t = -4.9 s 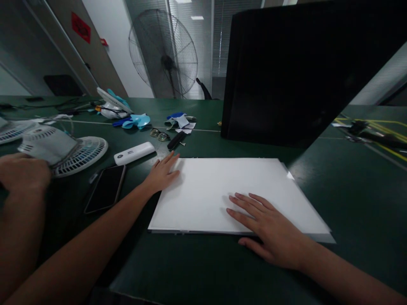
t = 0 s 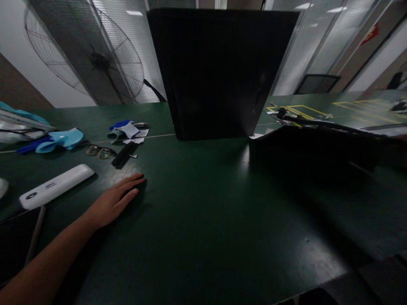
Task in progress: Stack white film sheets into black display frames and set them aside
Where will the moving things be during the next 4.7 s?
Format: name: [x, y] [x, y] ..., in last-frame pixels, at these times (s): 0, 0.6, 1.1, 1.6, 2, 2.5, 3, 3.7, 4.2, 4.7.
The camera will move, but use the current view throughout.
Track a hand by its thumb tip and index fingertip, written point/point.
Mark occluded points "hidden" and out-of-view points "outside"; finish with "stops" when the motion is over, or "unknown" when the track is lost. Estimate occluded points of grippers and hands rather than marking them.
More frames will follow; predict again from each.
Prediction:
black display panel: hidden hidden [207, 225] [190, 200] [191, 196] stops
glossy translucent film sheet: hidden [331, 168] [331, 168] [331, 168] [331, 168] [331, 168] [331, 168] [311, 159] [320, 180] [214, 190]
left hand: [136, 190]/[143, 180] [137, 190]/[144, 180] [118, 180]/[133, 178] [130, 191]/[132, 179] [133, 191]/[132, 177] [130, 185]/[128, 175] [137, 191]/[141, 178] [137, 192]/[141, 179] [137, 191]/[140, 178] [132, 191]/[136, 173]

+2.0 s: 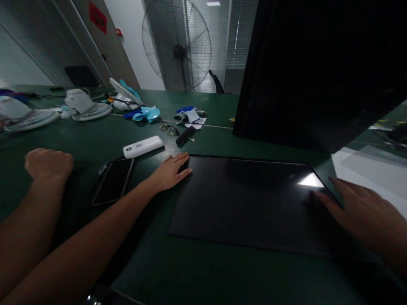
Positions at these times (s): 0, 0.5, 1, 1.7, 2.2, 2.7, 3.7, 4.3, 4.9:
glossy translucent film sheet: [376, 174] [376, 174] [376, 174] outside outside [282, 203] [247, 195] stops
matte translucent film sheet: hidden hidden hidden hidden hidden outside hidden outside [324, 199]
right hand: [318, 198]/[323, 179] [338, 187]/[340, 177] [376, 193]/[390, 189] [363, 190]/[384, 190] [389, 195]/[394, 191] [259, 245]/[257, 207] unknown

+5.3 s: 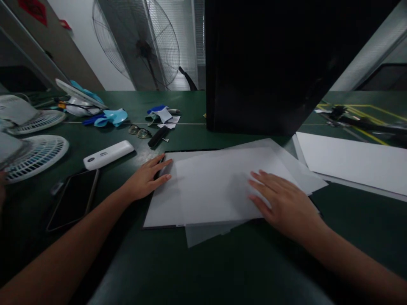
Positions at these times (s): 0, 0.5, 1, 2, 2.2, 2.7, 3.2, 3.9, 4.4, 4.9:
matte translucent film sheet: [245, 188] [222, 185] [223, 187] [223, 187] [223, 187] [223, 187] [223, 187] hidden hidden hidden
bright white opaque sheet: [356, 164] [356, 164] [356, 164] outside outside [308, 201] [280, 187] [227, 186] [219, 189] [219, 189]
thin white film sheet: hidden hidden hidden hidden outside outside outside outside [397, 177] hidden
left hand: [170, 176]/[170, 161] [172, 179]/[165, 155] [171, 180]/[172, 164] [174, 186]/[173, 167] [174, 187]/[173, 167] [172, 187]/[173, 167] [172, 187]/[174, 167] [172, 184]/[173, 161] [171, 183]/[172, 166] [170, 184]/[171, 167]
right hand: [251, 202]/[247, 184] [245, 217]/[240, 199] [303, 165]/[311, 155] [320, 160]/[327, 170] [318, 159]/[320, 166] [245, 229]/[230, 205] [254, 199]/[250, 181] [242, 223]/[232, 201] [302, 169]/[318, 162] unknown

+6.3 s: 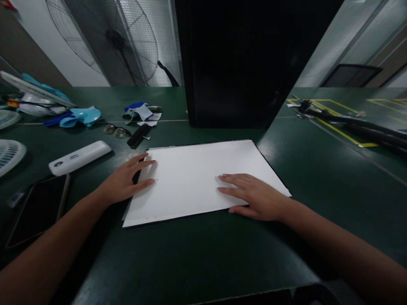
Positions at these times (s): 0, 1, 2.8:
right hand: [232, 211]/[218, 189] [238, 211]/[227, 208] outside/[406, 188]

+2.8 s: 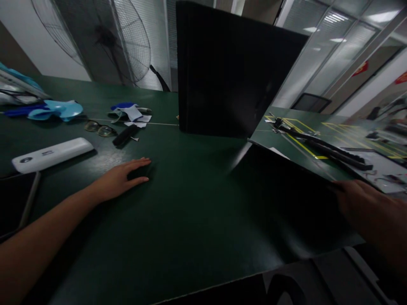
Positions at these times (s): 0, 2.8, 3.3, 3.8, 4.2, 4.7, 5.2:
black display panel: [299, 191] [178, 183] stops
glossy translucent film sheet: hidden hidden [238, 181] [193, 189] [189, 189] [188, 188] [187, 181]
left hand: [147, 178]/[149, 161] [141, 176]/[147, 163] [141, 171]/[146, 160] [103, 161]/[120, 141] [107, 162]/[123, 142] [143, 175]/[146, 163] [142, 178]/[142, 161]

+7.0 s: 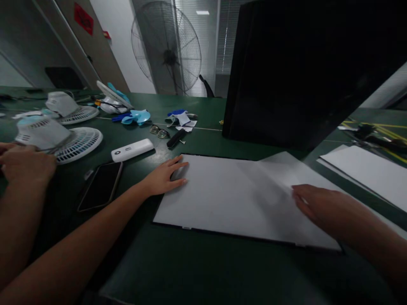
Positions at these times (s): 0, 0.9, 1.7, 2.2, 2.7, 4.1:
matte translucent film sheet: [312, 193] [235, 195] [228, 198] [228, 198] [228, 198] hidden
bright white opaque sheet: [372, 174] [372, 174] outside outside [269, 206] [230, 195]
right hand: [289, 201]/[281, 198] [238, 216]/[229, 191] [350, 182]/[354, 181] [338, 192]/[337, 191] [234, 239]/[221, 223] unknown

